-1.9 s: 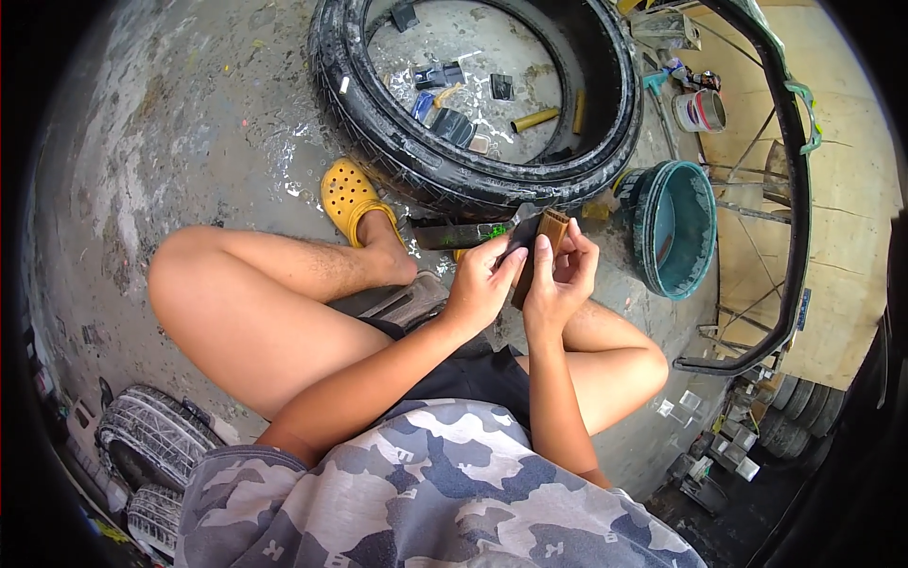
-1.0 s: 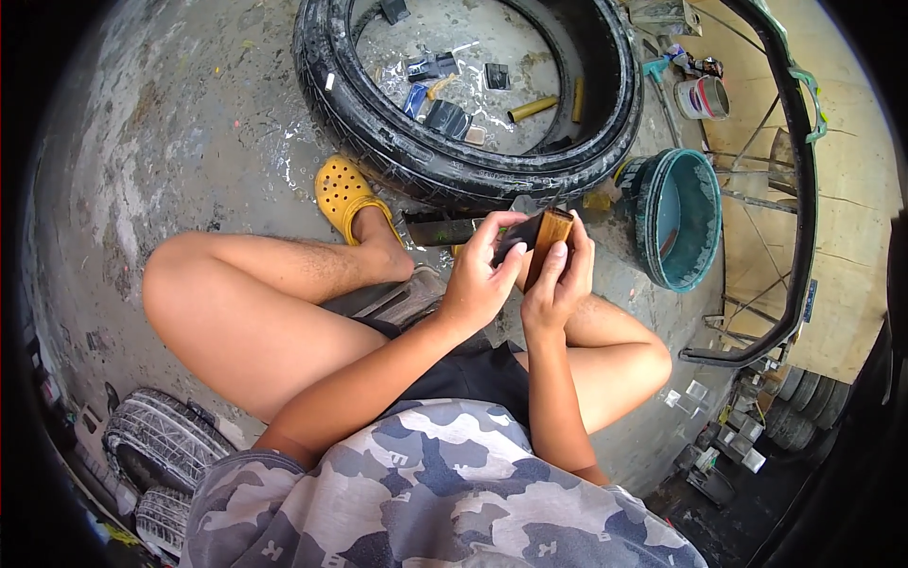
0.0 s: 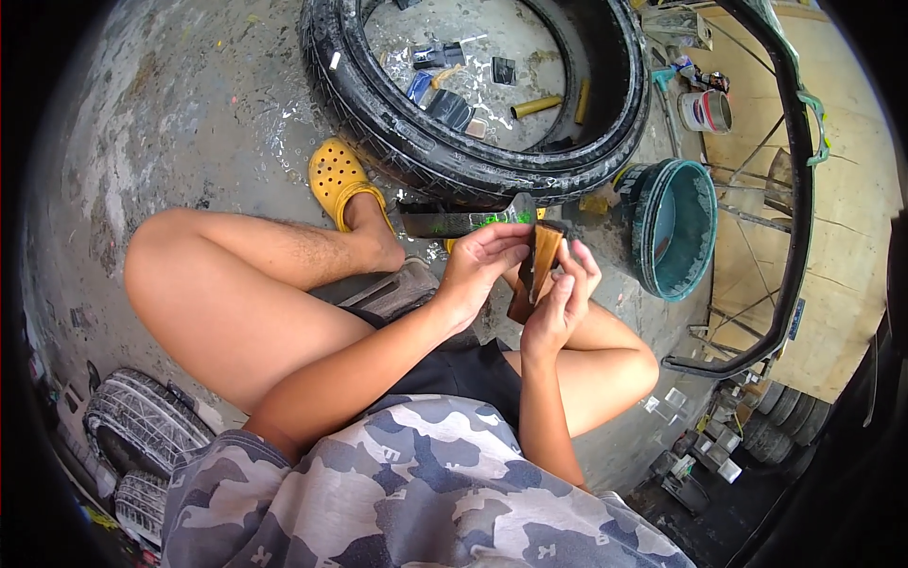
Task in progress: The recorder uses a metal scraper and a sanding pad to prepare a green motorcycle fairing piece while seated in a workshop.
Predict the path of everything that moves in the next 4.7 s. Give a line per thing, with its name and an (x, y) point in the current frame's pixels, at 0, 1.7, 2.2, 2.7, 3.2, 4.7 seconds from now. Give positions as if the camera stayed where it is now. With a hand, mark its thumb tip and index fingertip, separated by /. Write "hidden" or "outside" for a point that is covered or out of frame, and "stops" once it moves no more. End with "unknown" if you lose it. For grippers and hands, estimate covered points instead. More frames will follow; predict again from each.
black sandpaper piece: (553, 229) (530, 209) (528, 210) (535, 234) (528, 221) (527, 221)
left hand: (526, 251)/(531, 228) (503, 237)/(482, 228) (503, 241)/(485, 230) (501, 245)/(484, 231) (501, 244)/(477, 235) (505, 243)/(487, 233)
right hand: (553, 269)/(561, 251) (535, 232)/(535, 200) (529, 220)/(534, 189) (536, 239)/(539, 208) (528, 231)/(534, 198) (533, 231)/(535, 202)

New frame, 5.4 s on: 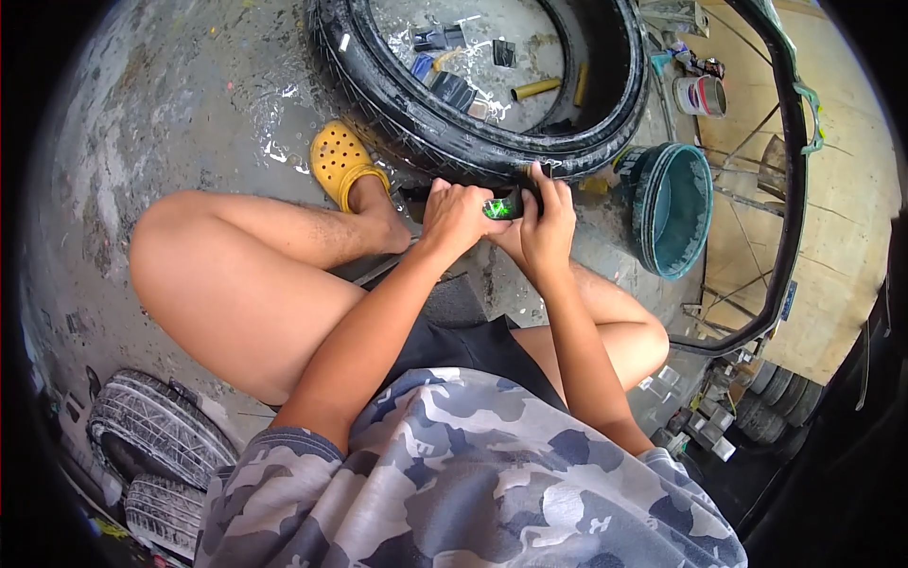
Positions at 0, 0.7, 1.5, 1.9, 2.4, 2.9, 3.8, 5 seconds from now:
wooden sanding block: hidden (556, 253) (544, 244) (528, 235) (531, 250) (520, 232) hidden hidden
black sandpaper piece: (531, 185) (567, 208) (554, 204) (537, 211) (541, 208) (527, 184) (487, 161) (513, 193)
green and black motorcycle fairing piece: (491, 207) (511, 202) (506, 200) (497, 203) (486, 199) (468, 162) (462, 181) (476, 182)
left hand: (508, 223)/(486, 213) (523, 193)/(501, 191) (507, 200)/(495, 191) (494, 203)/(490, 192) (463, 219)/(469, 183) (448, 168)/(451, 144) (453, 185)/(450, 167) (459, 179)/(452, 169)
right hand: (532, 206)/(537, 175) (560, 209)/(568, 196) (548, 207)/(560, 186) (534, 213)/(547, 190) (534, 212)/(547, 190) (520, 188)/(533, 162) (488, 174)/(487, 135) (502, 178)/(505, 154)

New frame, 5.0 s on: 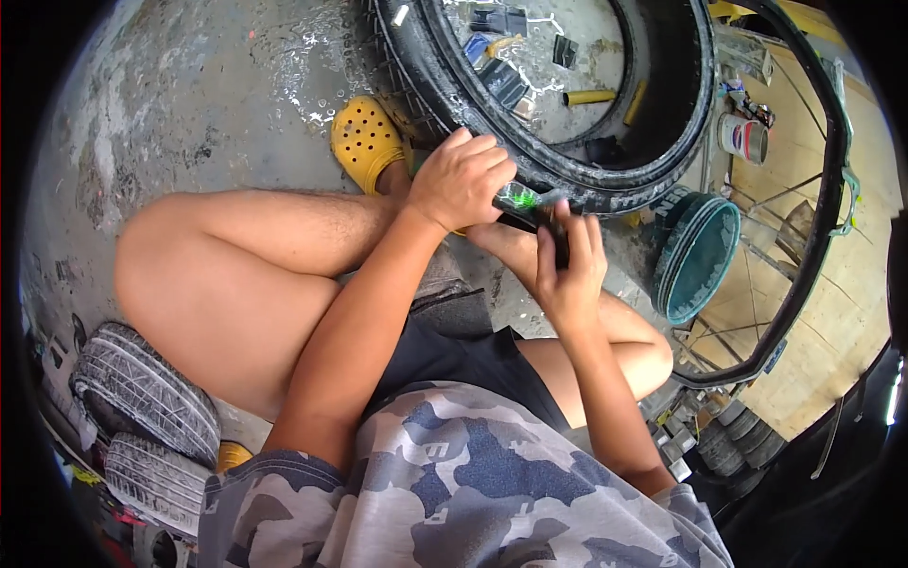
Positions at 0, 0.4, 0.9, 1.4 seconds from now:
wooden sanding block: hidden (551, 250) (543, 278) (549, 249)
black sandpaper piece: (558, 230) (560, 168) (559, 218) (556, 164)
right hand: (549, 210)/(558, 184) (553, 175)/(568, 152) (551, 197)/(562, 191) (547, 166)/(559, 162)

